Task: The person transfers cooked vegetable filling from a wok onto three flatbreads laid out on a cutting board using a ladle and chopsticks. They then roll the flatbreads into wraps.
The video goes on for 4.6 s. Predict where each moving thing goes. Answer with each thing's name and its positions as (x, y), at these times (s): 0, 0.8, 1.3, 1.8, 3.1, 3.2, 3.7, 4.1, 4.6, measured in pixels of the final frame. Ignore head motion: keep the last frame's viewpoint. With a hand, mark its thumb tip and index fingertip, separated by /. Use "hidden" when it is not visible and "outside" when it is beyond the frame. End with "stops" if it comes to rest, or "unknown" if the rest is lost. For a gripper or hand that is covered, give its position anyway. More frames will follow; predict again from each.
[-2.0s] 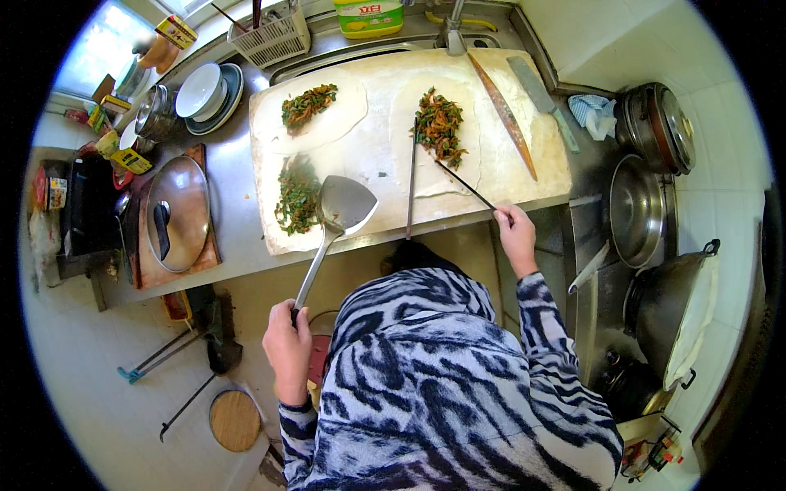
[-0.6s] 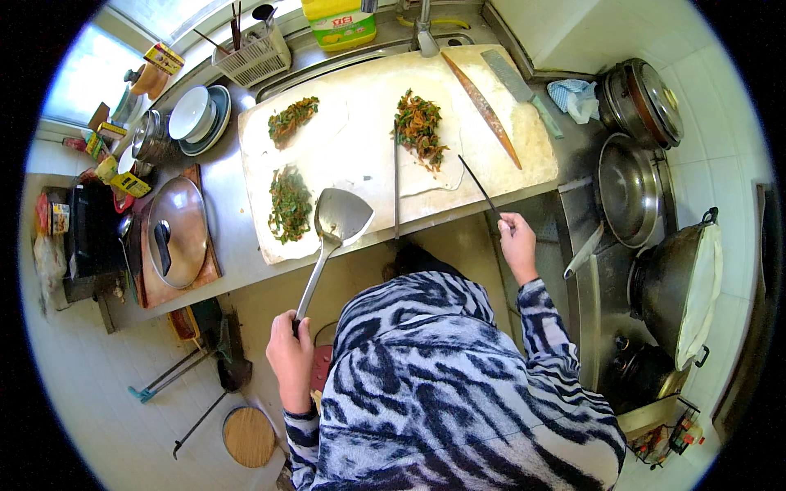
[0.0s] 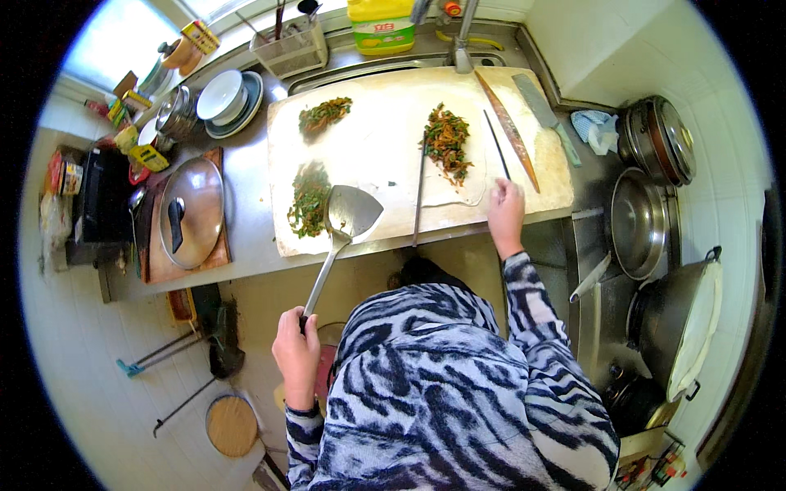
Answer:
metal wok spatula: (338, 242) (310, 254) (309, 252) (283, 279) (292, 267) (299, 267) (305, 273) (289, 283) (293, 284)
left hand: (312, 317)/(301, 313) (311, 332)/(300, 331) (316, 330)/(305, 330) (300, 352)/(291, 352) (296, 340)/(287, 337) (296, 341)/(287, 338) (298, 345)/(290, 343) (292, 353)/(284, 352) (298, 353)/(289, 352)
right hand: (496, 191)/(499, 183) (367, 247)/(346, 232) (354, 252)/(315, 239) (357, 239)/(338, 219) (323, 272)/(302, 253) (318, 281)/(300, 258) (317, 240)/(307, 214) (345, 246)/(333, 226) (358, 225)/(351, 221)

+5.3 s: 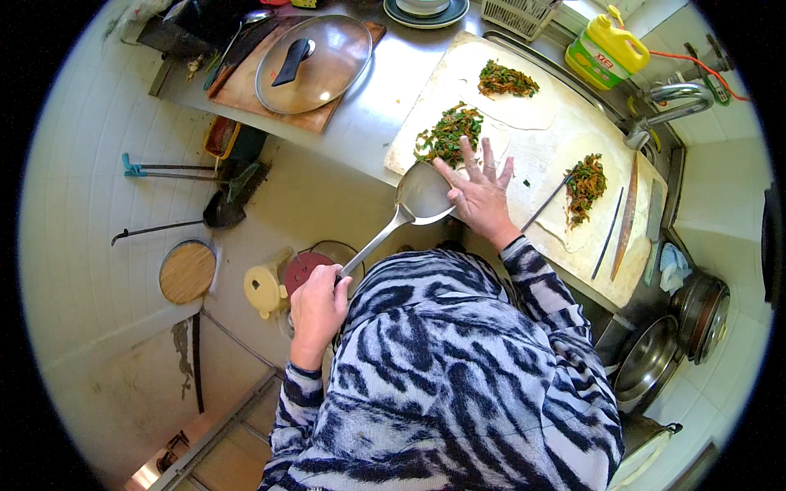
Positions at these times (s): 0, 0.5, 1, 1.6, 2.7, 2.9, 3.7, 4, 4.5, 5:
metal wok spatula: (402, 215) (391, 208) (411, 204) (424, 207) (401, 205) (396, 205) (407, 212) (429, 213) (438, 212) (441, 190)
left hand: (347, 281)/(338, 272) (343, 276)/(334, 268) (354, 266)/(347, 257) (362, 259)/(355, 250) (348, 269)/(339, 260) (348, 271)/(339, 262) (356, 278)/(347, 269) (371, 271)/(362, 263) (376, 264)/(368, 254) (376, 249)/(368, 241)
right hand: (445, 193)/(438, 164) (473, 195)/(468, 175) (457, 213)/(441, 196) (441, 207)/(432, 182) (468, 196)/(463, 179) (471, 199)/(466, 185) (493, 177)/(489, 162) (452, 222)/(438, 200) (456, 191)/(450, 162) (492, 175)/(487, 148)

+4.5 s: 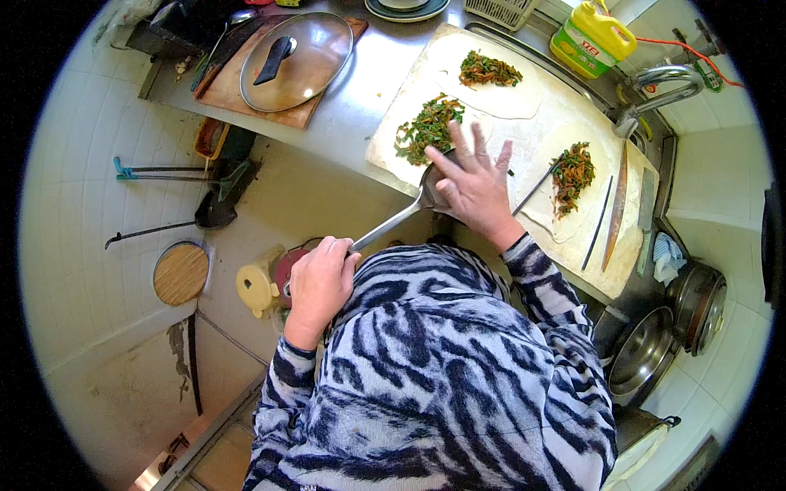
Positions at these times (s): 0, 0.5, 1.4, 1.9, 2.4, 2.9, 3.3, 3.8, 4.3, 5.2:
metal wok spatula: (419, 204) (421, 182) (401, 194) (412, 195) (407, 195) (400, 183) (376, 149) (389, 151) (386, 162) (388, 173)
left hand: (356, 257)/(348, 247) (356, 243)/(348, 234) (345, 260)/(339, 253) (352, 257)/(345, 249) (351, 260)/(342, 253) (356, 259)/(342, 234) (350, 233)/(368, 217) (359, 235)/(378, 219) (354, 247)/(373, 229) (349, 252)/(373, 235)
right hand: (436, 182)/(430, 152) (473, 165)/(468, 138) (474, 155)/(475, 141) (439, 183)/(432, 159) (476, 142)/(470, 129) (476, 153)/(478, 140) (449, 186)/(443, 153) (399, 214)/(390, 180) (405, 184)/(410, 144) (412, 188)/(406, 154)

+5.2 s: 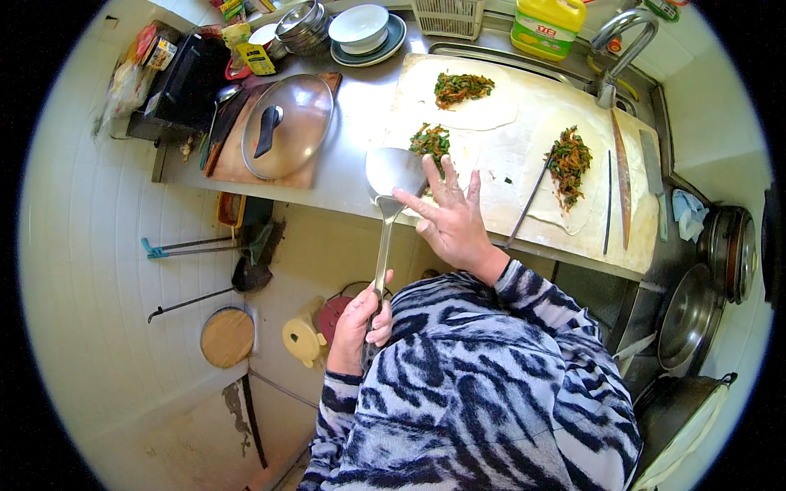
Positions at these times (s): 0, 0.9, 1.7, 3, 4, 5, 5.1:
metal wok spatula: (389, 214) (378, 210) (430, 184) (673, 261) (662, 264) stops
black chopstick: (609, 203) (609, 203) (609, 203) hidden (555, 139) (556, 152) (536, 145)
left hand: (370, 293)/(389, 273) (365, 285)/(382, 268) (398, 254)/(413, 240) (655, 284)/(654, 265) (426, 235)/(432, 232) (424, 193)/(428, 198) (440, 186)/(442, 191)
right hand: (412, 223)/(400, 193) (461, 169)/(462, 149) (489, 216)/(499, 198) (607, 335)/(617, 322) (555, 184)/(560, 181) (548, 192)/(554, 197) (530, 192)/(535, 196)

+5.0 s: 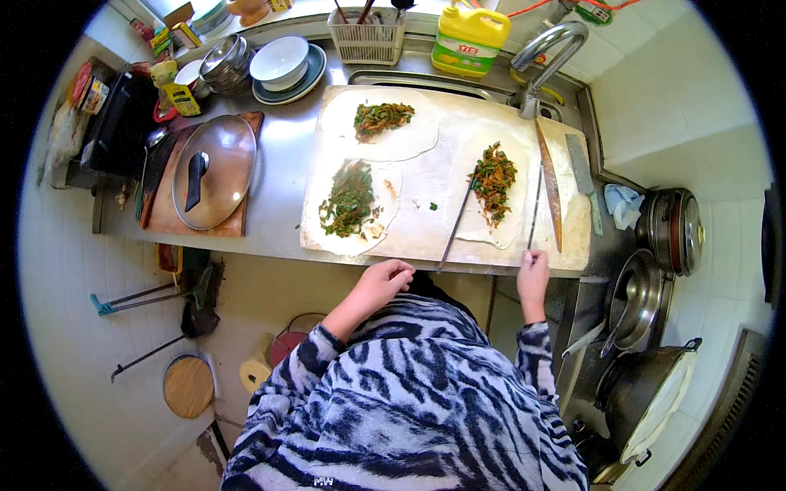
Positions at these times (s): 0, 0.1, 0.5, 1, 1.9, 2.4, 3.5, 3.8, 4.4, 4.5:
black chopstick: (536, 211) (518, 208) (440, 208) (440, 219) (521, 227) (526, 226) (567, 213) (550, 209) (531, 220) (535, 221)
black chopstick: (456, 225) (456, 225) (456, 225) (460, 213) (520, 235) (526, 232) (566, 216) (549, 214) (530, 227) (535, 229)
portion of green and orange vegetable filling: (493, 182) (493, 182) (493, 182) (493, 182) (493, 182) (493, 182) (493, 189) (487, 192) stops
left hand: (410, 273)/(412, 273) (425, 263)/(425, 263) (457, 224)/(458, 231) (444, 224)/(452, 234) (485, 209)/(502, 222) (419, 239)/(416, 233) (381, 140)/(377, 137) (406, 181)/(397, 185) (445, 217)/(440, 212) (444, 217)/(439, 212)
right hand: (526, 252)/(531, 255) (510, 257)/(514, 258) (468, 256)/(466, 250) (453, 263)/(447, 253) (522, 242)/(527, 227) (514, 213)/(513, 220) (579, 205)/(570, 207) (560, 203)/(550, 204) (534, 212)/(524, 215) (538, 212)/(527, 214)

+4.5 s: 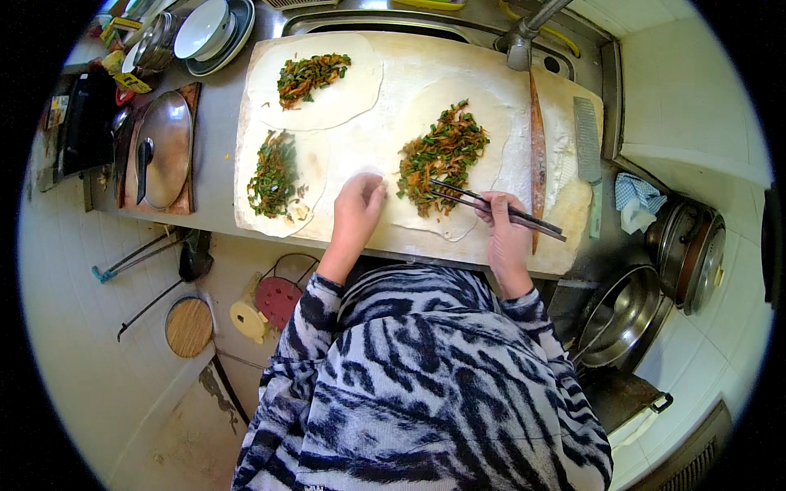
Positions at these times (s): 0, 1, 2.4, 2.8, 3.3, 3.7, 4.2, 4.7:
black chopstick: (499, 205) (487, 230) (515, 244) (518, 229) (516, 218) (526, 211) (546, 189) (525, 140)
black chopstick: (499, 214) (486, 236) (513, 250) (515, 234) (515, 225) (524, 217) (544, 195) (525, 148)
left hand: (382, 189)/(378, 182) (394, 200)/(391, 184) (396, 202)/(395, 191) (383, 195)/(383, 186) (377, 175)/(375, 171) (385, 132)/(386, 125) stops
right hand: (501, 194)/(488, 195) (485, 220)/(474, 219) (531, 239)/(519, 236) (531, 223)/(518, 220) (527, 211)/(515, 209) (542, 206)/(528, 205) (555, 181)/(541, 179) (539, 134)/(527, 135)

